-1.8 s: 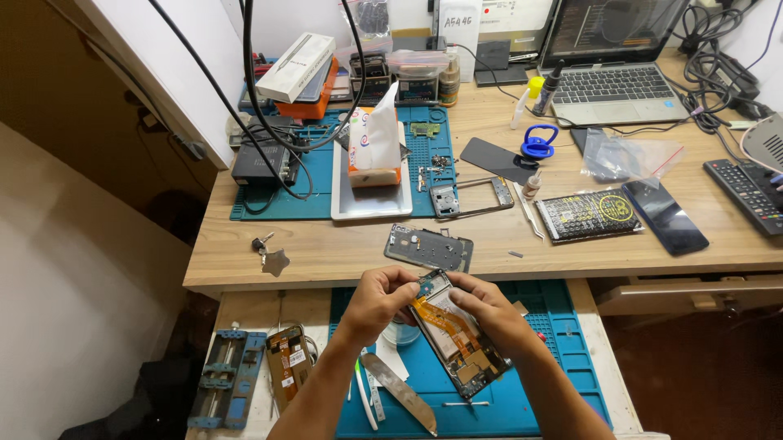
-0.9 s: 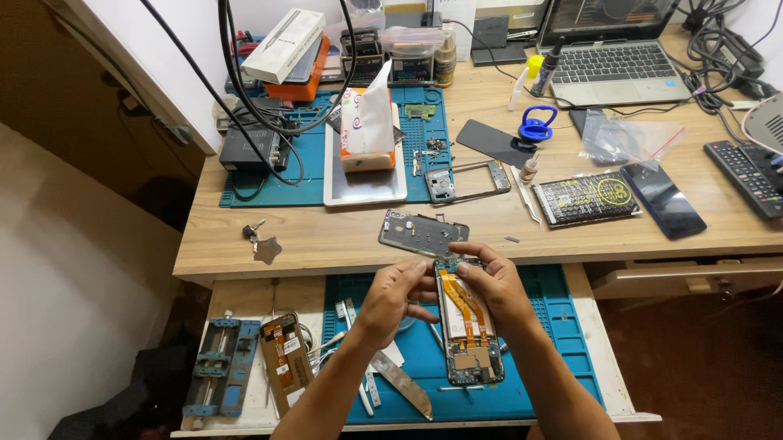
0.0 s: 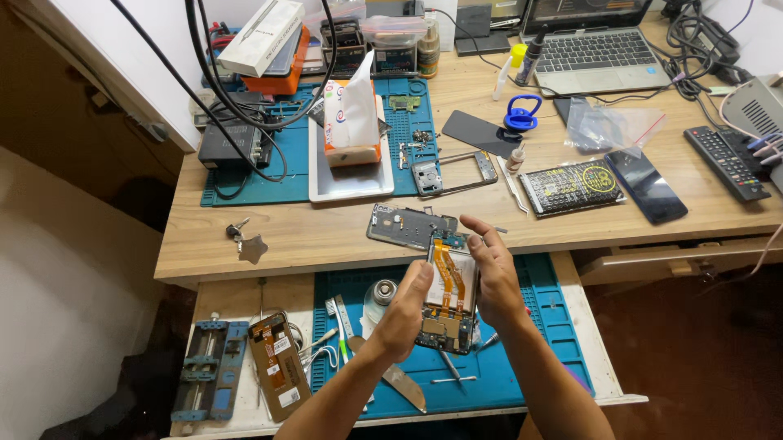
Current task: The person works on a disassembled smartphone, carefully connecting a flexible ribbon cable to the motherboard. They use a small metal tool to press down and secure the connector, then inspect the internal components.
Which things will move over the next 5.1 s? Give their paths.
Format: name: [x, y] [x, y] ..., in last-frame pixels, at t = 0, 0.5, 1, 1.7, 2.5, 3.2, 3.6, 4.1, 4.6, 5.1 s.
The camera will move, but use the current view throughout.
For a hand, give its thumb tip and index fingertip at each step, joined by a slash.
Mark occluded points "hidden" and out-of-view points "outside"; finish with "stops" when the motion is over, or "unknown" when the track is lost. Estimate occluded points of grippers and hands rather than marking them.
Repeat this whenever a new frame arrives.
opened smartphone with orange ribbon cables: [449, 295] [412, 267] [386, 253] [330, 240] [334, 240] [364, 251] [403, 269] [400, 296] [364, 270] [367, 269]
left hand: [429, 265]/[448, 268] [378, 254]/[404, 247] [351, 245]/[377, 231] [291, 246]/[320, 220] [303, 256]/[331, 228] [321, 284]/[365, 236] [307, 259]/[387, 254] [348, 261]/[403, 254] [309, 253]/[361, 229] [319, 255]/[364, 232]
right hand: [472, 238]/[462, 218] [463, 251]/[447, 229] [462, 260]/[436, 249] [526, 231]/[506, 229] [448, 266]/[438, 262] [409, 295]/[424, 229] [455, 268]/[447, 220] [449, 268]/[436, 235] [461, 234]/[459, 219] [426, 224]/[435, 223]

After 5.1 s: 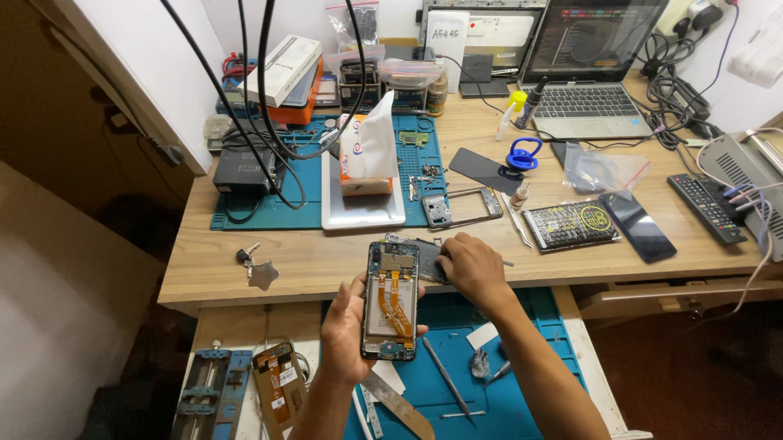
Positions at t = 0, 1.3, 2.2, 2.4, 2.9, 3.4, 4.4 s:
opened smartphone with orange ribbon cables: [390, 301] [406, 319] [413, 328] stops
left hand: [346, 285]/[385, 263] [373, 294]/[410, 276] [387, 300]/[421, 280] [388, 300]/[423, 280] [390, 300]/[425, 285] [388, 300]/[426, 286] [393, 304]/[425, 286]
right hand: [438, 256]/[446, 256] [464, 268]/[455, 260] [449, 282]/[442, 279] [447, 280]/[442, 277] [444, 283]/[438, 280] [446, 272]/[427, 261] [442, 274]/[443, 280]

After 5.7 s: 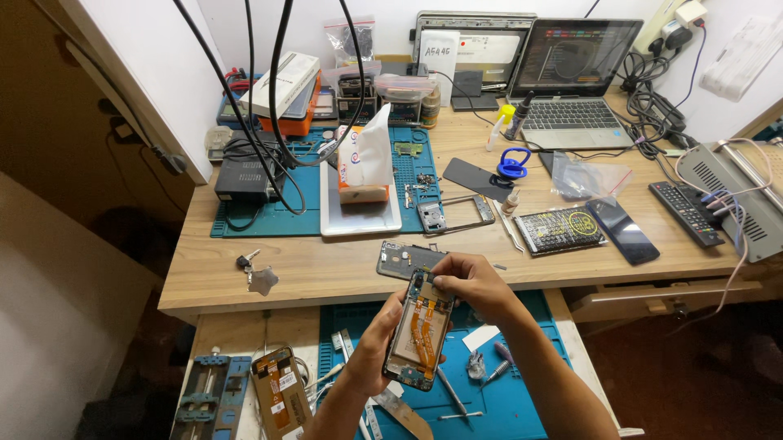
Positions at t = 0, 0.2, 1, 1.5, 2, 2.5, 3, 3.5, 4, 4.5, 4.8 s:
opened smartphone with orange ribbon cables: [420, 330] [420, 330] [419, 327] [405, 314] [360, 292] [366, 291] [368, 294] [369, 295] [372, 295] [379, 296] [387, 303]
small gray screwdriver with red cap: [502, 369] [502, 369] [502, 369] [502, 369] [502, 369] [502, 369] [508, 357] [506, 334] [502, 329] [483, 279] [484, 279]
purple toothbrush: [505, 354] [505, 354] [505, 354] [505, 354] [505, 354] [505, 354] [525, 345] [508, 330] [512, 367] stops
left hand: [397, 308]/[423, 290] [399, 309]/[423, 290] [394, 305]/[422, 289] [375, 293]/[404, 275] [321, 282]/[353, 260] [332, 280]/[356, 263] [332, 284]/[358, 268] [332, 285]/[358, 268] [337, 284]/[362, 268] [350, 286]/[368, 264] [364, 292]/[352, 260]
right hand: [433, 282]/[434, 280] [434, 282]/[435, 280] [435, 273]/[434, 279] [458, 279]/[445, 263] [556, 252]/[555, 242] [515, 330]/[507, 324] [520, 354]/[524, 354] [516, 339]/[508, 341] [510, 339]/[509, 335] [477, 282]/[477, 278] [479, 281]/[476, 269]

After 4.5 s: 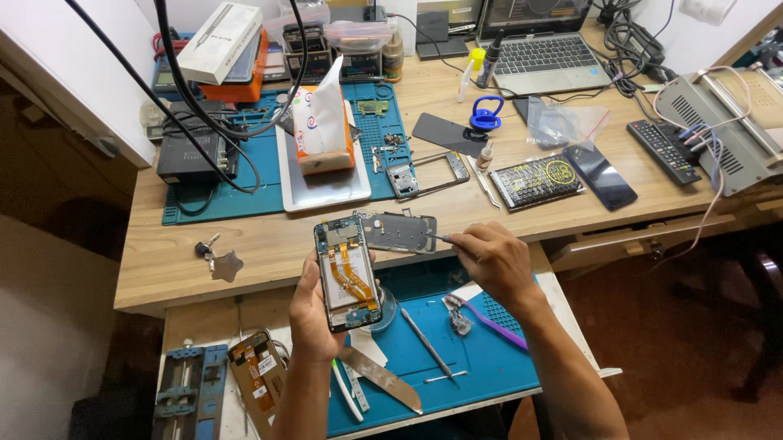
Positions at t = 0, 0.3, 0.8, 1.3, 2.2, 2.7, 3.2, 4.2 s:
opened smartphone with orange ribbon cables: [347, 273] [356, 279] [365, 280] stops
small gray screwdriver with red cap: [458, 242] [460, 242] [424, 252] [402, 269] [406, 276] [426, 265] [418, 276] [421, 261]
left hand: [313, 266]/[334, 239] [329, 271]/[316, 236] [357, 273]/[363, 262] [358, 272]/[365, 271] [365, 279]/[366, 278] [361, 275]/[368, 276] [373, 286]/[372, 281] [375, 287]/[374, 284]
right hand: [452, 246]/[452, 241] [454, 245]/[451, 232] [431, 260]/[426, 245] [411, 283]/[404, 266] [414, 290]/[407, 274] [432, 282]/[435, 259] [424, 290]/[424, 278] [416, 274]/[430, 233]

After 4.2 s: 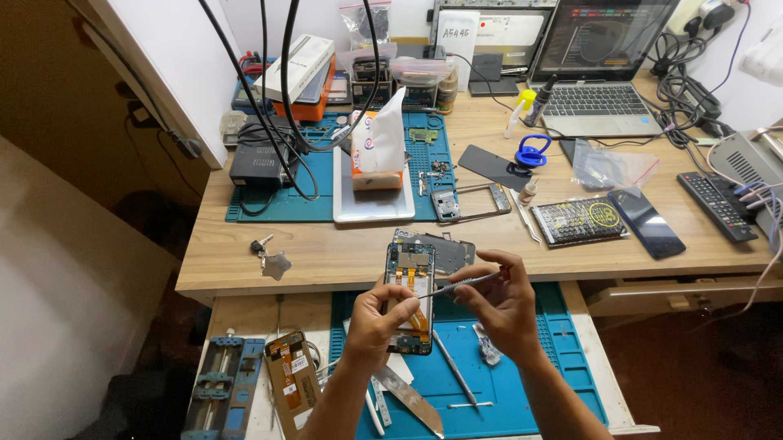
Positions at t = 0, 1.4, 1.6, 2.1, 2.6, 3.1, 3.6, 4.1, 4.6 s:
small gray screwdriver with red cap: [465, 284] [472, 267] [471, 266] [470, 264] [459, 272] [453, 267] stops
left hand: [416, 304]/[415, 301] [412, 304]/[410, 276] [413, 305]/[411, 277] [415, 306]/[413, 278] [420, 308]/[392, 260] stops
right hand: [460, 295]/[477, 257] [459, 276]/[474, 238] [458, 275]/[473, 236] [458, 273]/[469, 235] [442, 278]/[466, 272] [436, 268]/[476, 261] [454, 281]/[442, 245] [445, 273]/[476, 264] [450, 273]/[458, 268]

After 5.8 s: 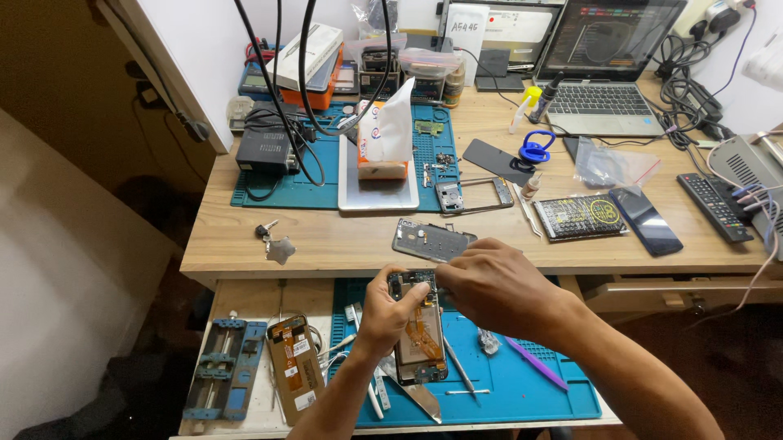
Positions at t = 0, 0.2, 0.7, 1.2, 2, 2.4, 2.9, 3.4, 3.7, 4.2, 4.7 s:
left hand: [437, 286]/[425, 280] [432, 283]/[424, 279] [428, 280]/[420, 278] [418, 276]/[411, 276] stops
right hand: [447, 296]/[449, 291] [444, 300]/[443, 285] [445, 292]/[450, 284] [442, 297]/[444, 300] [439, 290]/[450, 283] [437, 286]/[451, 283] [436, 284]/[455, 284] [437, 293]/[455, 284] [443, 287]/[448, 278] stops

